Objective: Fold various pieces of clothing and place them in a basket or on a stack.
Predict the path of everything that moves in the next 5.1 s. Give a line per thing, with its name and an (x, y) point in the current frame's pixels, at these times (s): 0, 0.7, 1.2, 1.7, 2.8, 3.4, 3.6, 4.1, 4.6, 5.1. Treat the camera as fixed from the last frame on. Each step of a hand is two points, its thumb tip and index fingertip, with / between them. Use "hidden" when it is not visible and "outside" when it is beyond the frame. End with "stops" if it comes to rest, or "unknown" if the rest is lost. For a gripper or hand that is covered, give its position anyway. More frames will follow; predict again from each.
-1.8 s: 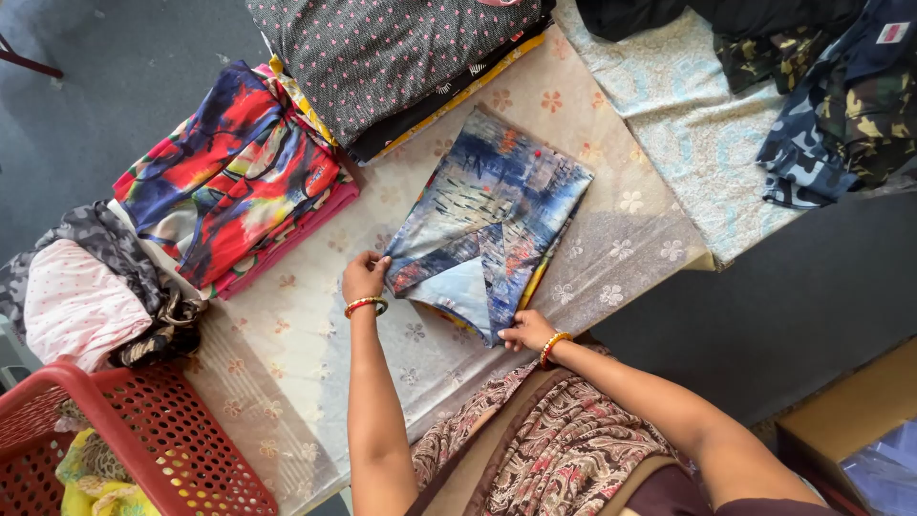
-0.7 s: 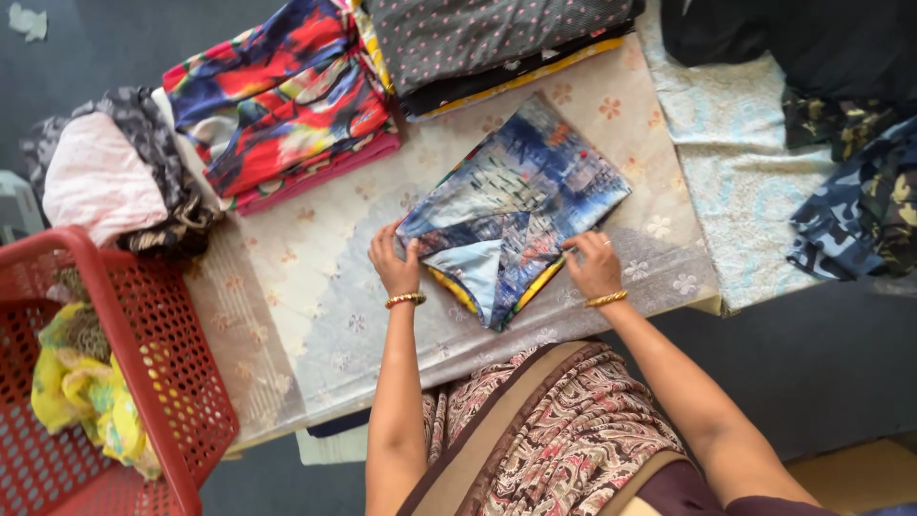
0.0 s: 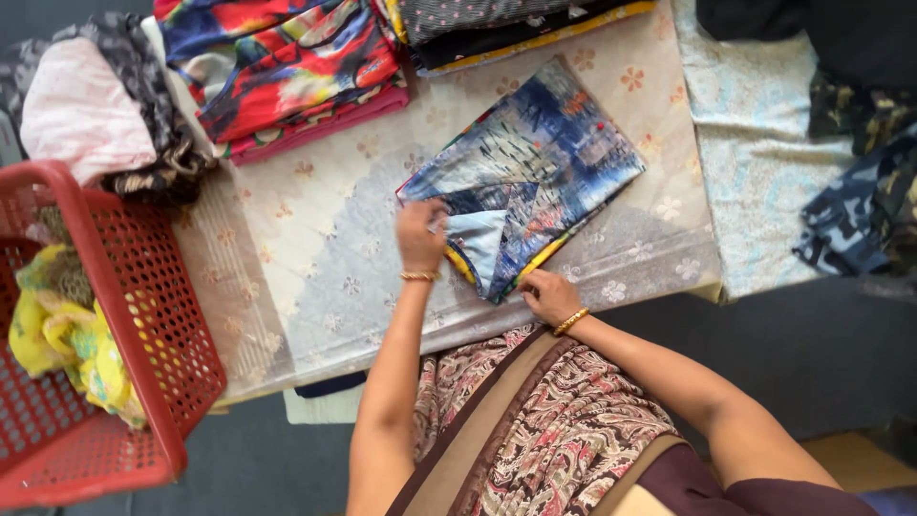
folded clothes bundle with blue patterned top: (519, 179) (515, 185) (521, 182) (517, 180) (519, 179) (513, 175) (519, 180) (524, 176) (497, 183) (478, 193)
left hand: (444, 216)/(441, 208) (494, 272)/(493, 267) (500, 269)/(498, 263) (499, 275)/(499, 268) (471, 250)/(469, 248) (426, 194)/(415, 182) (427, 196)/(421, 185) (449, 291)/(466, 252) (419, 247)/(426, 239) (382, 247)/(392, 238)
right hand: (523, 291)/(523, 288) (517, 278)/(532, 268) (517, 260)/(521, 258) (531, 255)/(536, 247) (542, 260)/(566, 248) (492, 271)/(514, 262) (490, 269)/(524, 255) (465, 258)/(470, 254) (551, 175)/(557, 164) (529, 178)/(539, 165)

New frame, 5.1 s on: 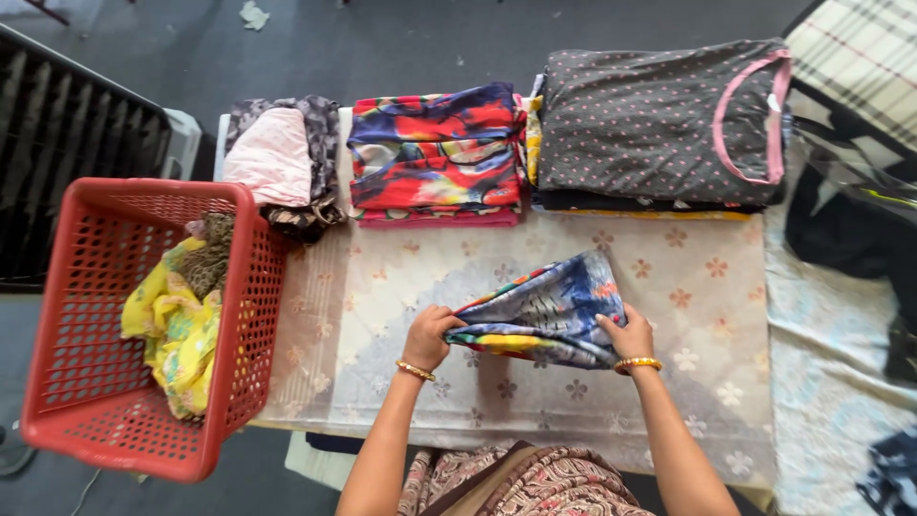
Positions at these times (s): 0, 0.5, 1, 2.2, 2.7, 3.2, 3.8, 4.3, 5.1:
folded clothes bundle with blue patterned top: (547, 312) (427, 158) (409, 114) (388, 135) stops
yellow floral garment: (175, 327) (175, 327) (175, 327) (175, 327) (175, 327) (175, 327) (175, 327) (204, 310) (491, 311)
left hand: (449, 329)/(461, 326) (335, 182)/(342, 176) (348, 134)/(354, 129) (420, 138)/(406, 106) (418, 140)/(399, 107) (385, 230)/(360, 197) (216, 324)/(216, 300) (187, 327)/(196, 324) (463, 350)/(441, 311)
right hand: (597, 317)/(610, 308) (497, 176)/(510, 164) (497, 140)/(516, 126) (452, 149)/(471, 109) (451, 150)/(468, 111) (474, 234)/(480, 204) (505, 343)/(500, 312) (516, 350)/(515, 323) (747, 348)/(713, 304)

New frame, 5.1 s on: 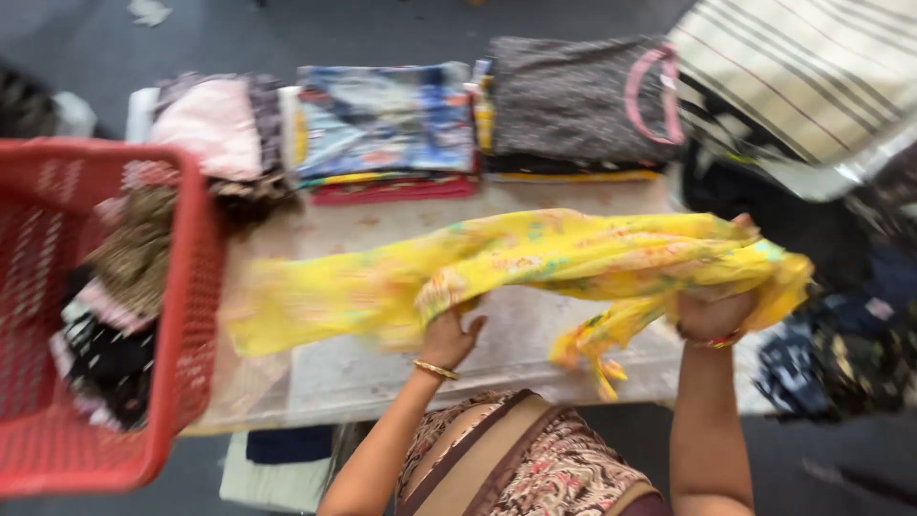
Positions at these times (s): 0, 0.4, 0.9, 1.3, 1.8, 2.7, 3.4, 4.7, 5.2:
yellow floral garment: (530, 265) (591, 253) (596, 258) (607, 296) (565, 288) (523, 279) (687, 188) (543, 263) (528, 261)
left hand: (485, 319)/(460, 284) (493, 295)/(465, 252) (517, 292)/(522, 278) (587, 337)/(590, 323) (494, 262)/(490, 251) (473, 241)/(468, 221) (344, 140)/(341, 124) (446, 364)/(442, 364) (305, 369)/(301, 363)
right hand: (765, 256)/(735, 225) (739, 279)/(740, 271) (670, 304)/(720, 298) (667, 257)/(669, 253) (566, 322)/(564, 310) (572, 330)/(565, 299) (773, 268)/(780, 263) (614, 293)/(600, 273) (671, 332)/(660, 305)

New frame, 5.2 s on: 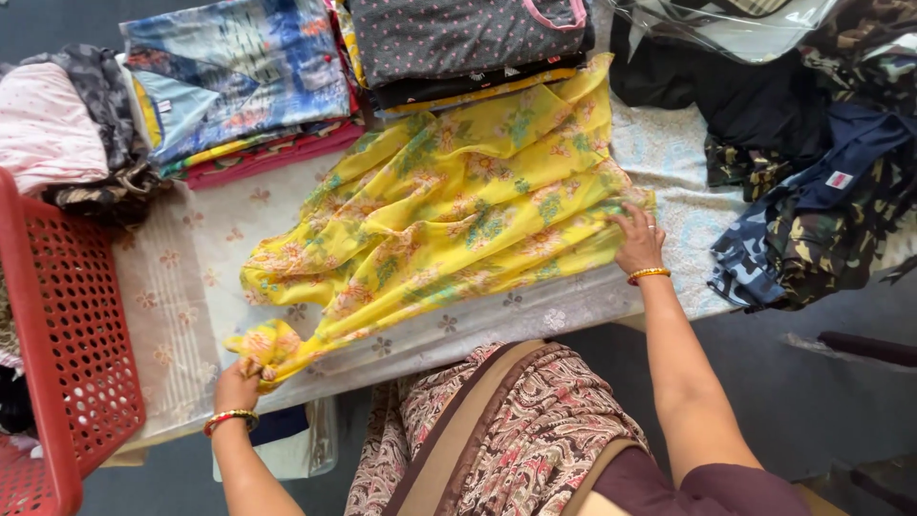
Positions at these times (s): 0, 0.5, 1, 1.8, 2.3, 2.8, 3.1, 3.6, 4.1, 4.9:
yellow floral garment: (458, 208) (449, 200) (448, 215) (447, 241) (425, 238) (405, 232) (421, 229) (415, 240) (406, 257) (413, 207)
left hand: (260, 368)/(256, 363) (289, 328)/(233, 300) (312, 338)/(316, 297) (316, 207)/(296, 186) (226, 198)/(222, 192) (162, 190)/(159, 184) (194, 213)/(194, 206) (202, 239)/(199, 231) (210, 251)/(212, 244) (146, 150)/(163, 137)
right hand: (623, 248)/(607, 222) (631, 222)/(623, 206) (676, 223)/(664, 214) (536, 155)/(523, 142) (524, 138)/(506, 100) (593, 131)/(589, 128) (606, 186)/(597, 177) (546, 139)/(548, 119) (586, 180)/(587, 169) (601, 26)/(609, 20)

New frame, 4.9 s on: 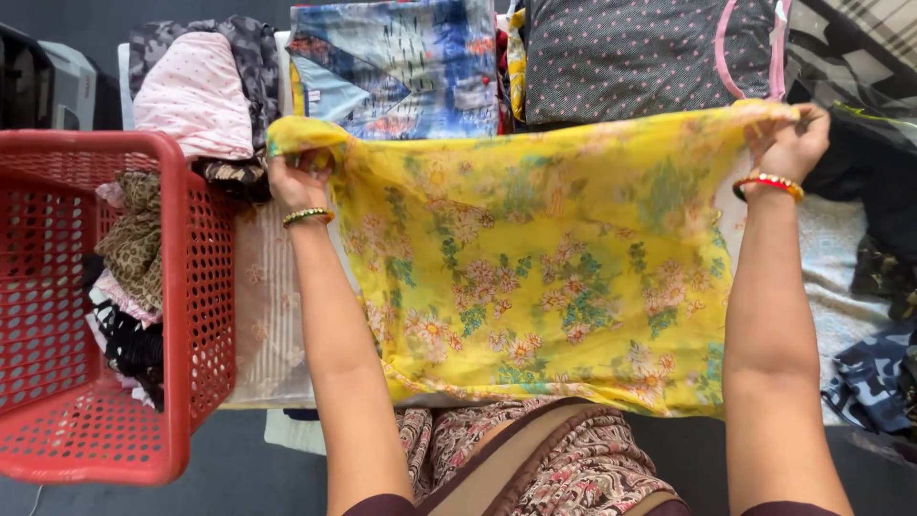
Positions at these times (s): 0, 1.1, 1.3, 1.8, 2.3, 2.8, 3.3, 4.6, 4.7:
yellow floral garment: (530, 258) (526, 282) (526, 274) (551, 290) (559, 290) (557, 289) (544, 279) (535, 256) (541, 254)
left hand: (274, 146)/(290, 134) (323, 290)/(328, 284) (312, 248)/(307, 240) (379, 221)/(379, 218) (447, 254)/(447, 240) (358, 216)/(366, 212) (362, 197)/(341, 183) (394, 357)/(400, 324) (375, 348)/(384, 326)
right hand: (785, 108)/(797, 105) (726, 270)/(730, 256) (703, 268)/(713, 243) (614, 294)/(618, 273) (594, 252)/(593, 250) (557, 313)/(564, 294) (664, 215)/(658, 199) (710, 367)/(749, 352) (714, 377)/(755, 373)

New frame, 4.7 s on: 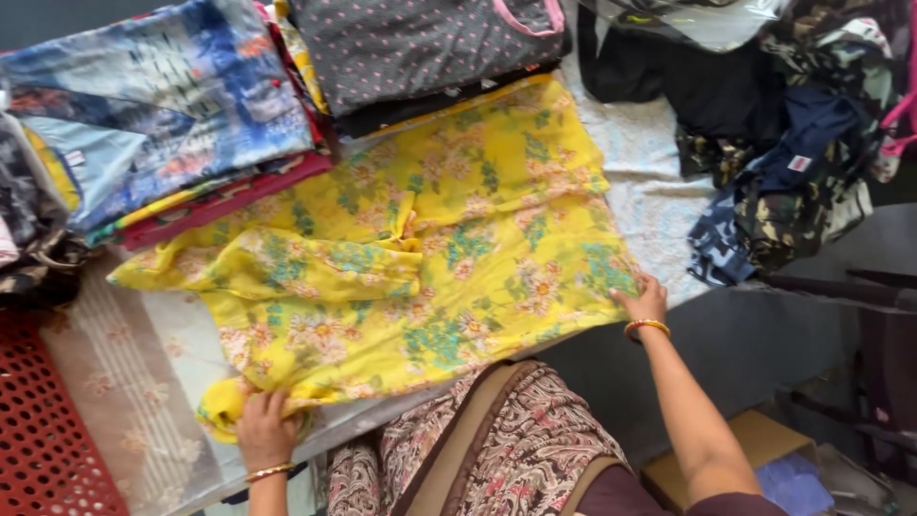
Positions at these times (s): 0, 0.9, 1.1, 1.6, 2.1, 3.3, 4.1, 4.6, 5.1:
yellow floral garment: (415, 251) (396, 221) (384, 218) (392, 228) (391, 229) (419, 268) (412, 272) (422, 259) (384, 304)
left hand: (287, 416)/(287, 391) (194, 345)/(195, 330) (194, 308)/(174, 289) (316, 349)/(302, 332) (272, 355)/(284, 352) (256, 390)/(233, 387) (327, 359)/(295, 350) (225, 382)/(167, 412) (184, 395)/(192, 389)
right hand: (611, 293)/(641, 274) (603, 164)/(614, 166) (589, 136)/(605, 115) (582, 204)/(588, 178) (557, 235)/(545, 223) (619, 248)/(603, 229) (539, 186)/(538, 151) (468, 275)/(462, 247) (391, 325)/(383, 289)

